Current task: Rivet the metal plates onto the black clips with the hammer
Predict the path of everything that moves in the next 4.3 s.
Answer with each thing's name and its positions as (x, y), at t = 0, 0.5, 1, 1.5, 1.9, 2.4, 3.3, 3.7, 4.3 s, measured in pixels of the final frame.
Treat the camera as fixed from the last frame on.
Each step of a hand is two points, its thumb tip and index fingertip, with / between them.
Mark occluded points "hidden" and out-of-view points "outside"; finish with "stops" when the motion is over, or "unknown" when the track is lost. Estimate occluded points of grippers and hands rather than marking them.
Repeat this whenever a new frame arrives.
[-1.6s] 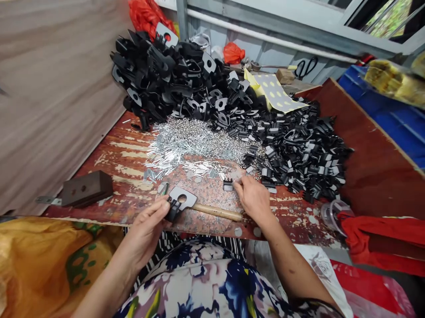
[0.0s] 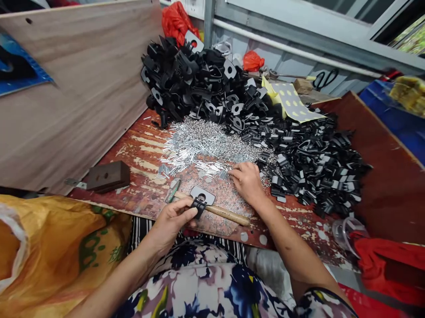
black clip with holed plate: (201, 199) (205, 196) (206, 207) (209, 209) (198, 204) (191, 199) (183, 198) (182, 199) (161, 222)
small black clip piece: (199, 206) (204, 210) (204, 224) hidden hidden hidden hidden hidden hidden
left hand: (200, 210)/(199, 213) (211, 216)/(204, 220) (210, 225)/(200, 232) (213, 231)/(202, 236) (199, 211)/(185, 223) (191, 205)/(183, 216) (175, 194)/(182, 203) (177, 196)/(183, 203) (166, 227)/(159, 215)
right hand: (231, 176)/(227, 176) (225, 205)/(226, 205) (211, 231)/(217, 225) (211, 235)/(216, 231) (244, 168)/(238, 169) (245, 166)/(240, 164) (201, 205)/(195, 209) (187, 203)/(184, 208) (182, 213)/(179, 215)

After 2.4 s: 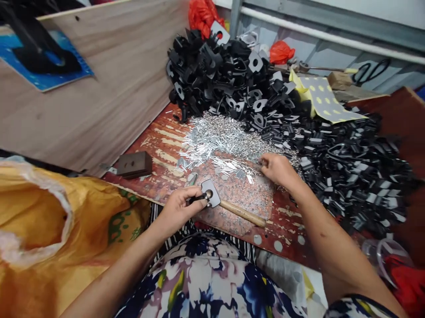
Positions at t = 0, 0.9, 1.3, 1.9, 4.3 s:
black clip with holed plate: (208, 194) (203, 193) (201, 194) (180, 213) hidden
left hand: (208, 200)/(200, 210) (193, 189)/(199, 197) (196, 191)/(200, 198) (184, 219)/(177, 206) (171, 199)/(172, 194)
right hand: (264, 166)/(258, 164) (219, 202)/(213, 205) (205, 198)/(202, 203) (199, 207)/(195, 209) (267, 130)/(258, 127)

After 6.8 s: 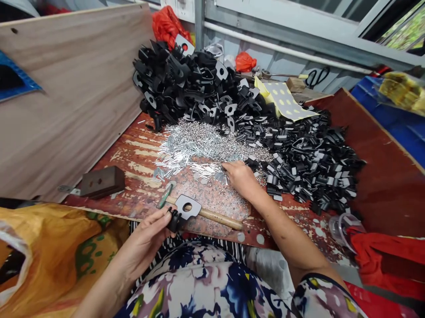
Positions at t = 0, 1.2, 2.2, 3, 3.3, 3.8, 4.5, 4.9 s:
black clip with holed plate: (185, 209) (178, 199) (182, 203) (177, 201) (177, 201) (167, 201) (169, 200) (145, 240)
small black clip piece: (224, 168) (177, 209) (175, 213) (170, 213) (170, 212) (159, 212) hidden hidden
left hand: (174, 214)/(178, 211) (179, 211)/(180, 214) (176, 210)/(171, 221) (168, 207)/(168, 215) (168, 208)/(168, 215) (149, 199)/(162, 206) (162, 204)/(167, 209) (154, 246)/(146, 228)
right hand: (230, 171)/(222, 167) (210, 186)/(209, 190) (213, 172)/(207, 174) (217, 174)/(217, 177) (214, 176)/(213, 177) (204, 181)/(202, 181) (171, 215)/(166, 223) (168, 238)/(163, 238)

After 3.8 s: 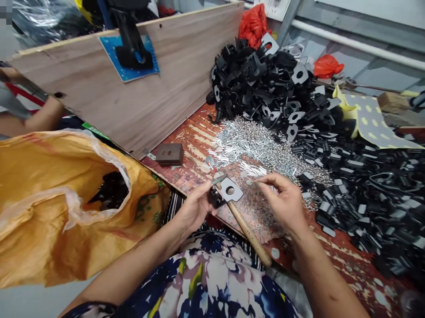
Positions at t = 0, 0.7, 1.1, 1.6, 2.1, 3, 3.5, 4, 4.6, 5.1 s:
wooden-handled hammer: (242, 221) (242, 221) (242, 221) (243, 210) (244, 203) (231, 201) (243, 211) stops
black clip with holed plate: (226, 191) (229, 190) (200, 216) (195, 204) (198, 202) (172, 215) hidden hidden hidden hidden
black clip with holed plate: (292, 133) (292, 133) (292, 133) (292, 133) (292, 133) (292, 133) (293, 132) (243, 197) (230, 197) (256, 203)
small black clip piece: hidden hidden hidden hidden hidden hidden hidden hidden (313, 184) (263, 210)
left hand: (214, 184)/(219, 193) (223, 192)/(223, 198) (207, 226)/(201, 207) (197, 196)/(197, 198) (198, 195)/(203, 201) (178, 200)/(185, 195) unknown
right hand: (260, 183)/(258, 183) (228, 205)/(221, 210) (219, 224)/(214, 222) (258, 225)/(248, 213) (258, 224)/(251, 201) (242, 213)/(235, 200) (298, 134)/(297, 127) unknown

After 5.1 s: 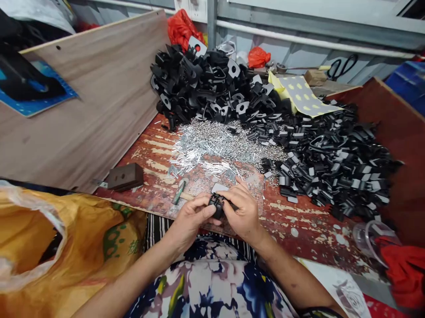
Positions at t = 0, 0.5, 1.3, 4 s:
wooden-handled hammer: (188, 196) (188, 196) (188, 196) (188, 207)
black clip with holed plate: (218, 198) (210, 201) (208, 196) hidden
small black clip piece: (218, 203) (208, 209) (209, 206) hidden
left hand: (218, 207)/(219, 211) (208, 209)/(211, 213) (212, 211)/(209, 215) (139, 224)/(145, 220)
right hand: (223, 198)/(212, 197) (213, 212)/(202, 203) (247, 181)/(246, 182) (200, 219)/(203, 211)

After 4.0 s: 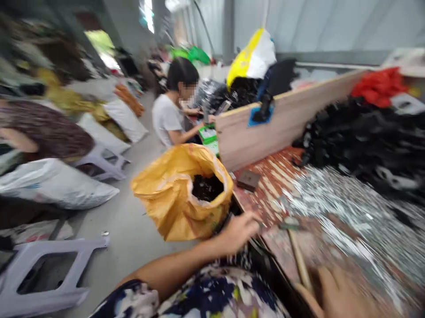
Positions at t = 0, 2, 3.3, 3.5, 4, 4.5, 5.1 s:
wooden-handled hammer: (299, 256) (328, 300) stops
black clip with holed plate: hidden outside outside outside outside outside (398, 286)
small black clip piece: hidden hidden (390, 308) (377, 295) outside (408, 305) (396, 303)
left hand: (263, 231)/(263, 230) (282, 238)/(284, 233) outside (390, 313)/(370, 313) (367, 302)/(351, 303) (367, 303)/(352, 305) (340, 279)/(335, 283)
right hand: (303, 281)/(308, 276) outside (397, 313)/(375, 290) (395, 306)/(376, 279) outside (412, 311)/(401, 297) (398, 304)/(396, 301)

